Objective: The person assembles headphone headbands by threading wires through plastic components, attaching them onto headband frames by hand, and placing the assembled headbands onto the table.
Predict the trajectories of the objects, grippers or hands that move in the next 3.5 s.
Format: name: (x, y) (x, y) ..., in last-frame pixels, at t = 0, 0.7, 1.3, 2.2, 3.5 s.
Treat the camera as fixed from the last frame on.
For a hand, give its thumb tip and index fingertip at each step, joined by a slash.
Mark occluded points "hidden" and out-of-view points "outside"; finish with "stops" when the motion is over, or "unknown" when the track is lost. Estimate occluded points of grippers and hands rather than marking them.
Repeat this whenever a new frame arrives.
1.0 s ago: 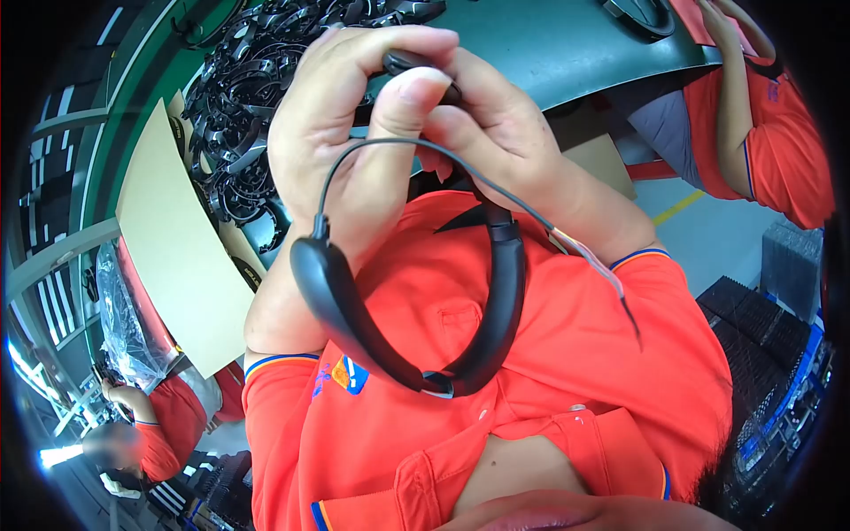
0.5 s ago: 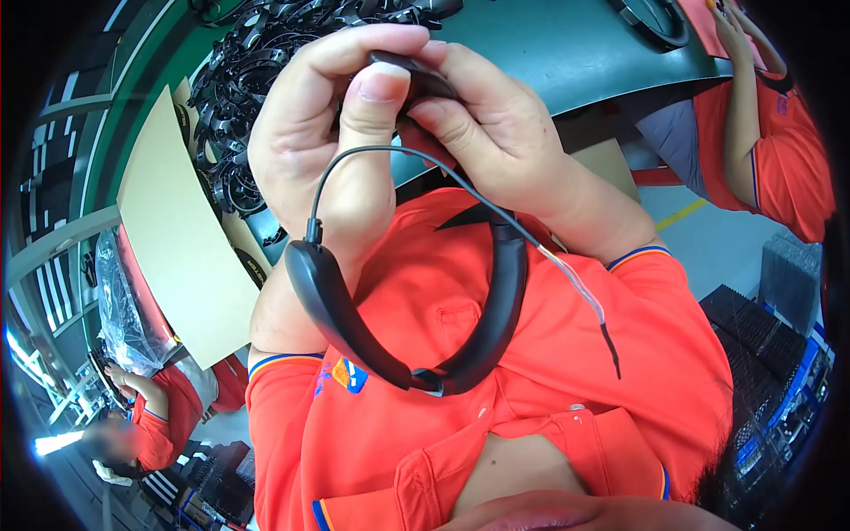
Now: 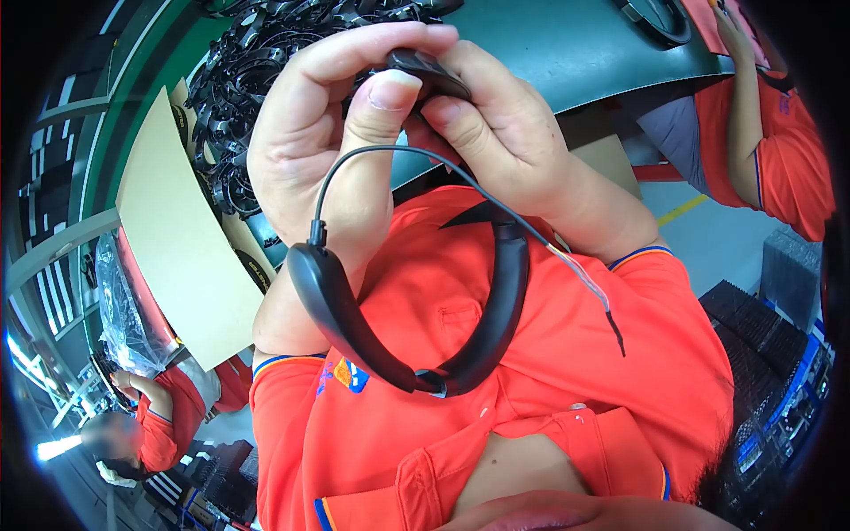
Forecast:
black headphone headband with wire: (495, 325) (493, 331) (498, 329) (521, 311) outside
left hand: (397, 79)/(401, 31) (404, 94)/(395, 48) (379, 78)/(387, 41) (372, 132)/(403, 98) (145, 45)/(151, 49)
right hand: (427, 109)/(403, 64) (420, 127)/(387, 73) (417, 123)/(394, 77) (453, 112)/(426, 107) outside

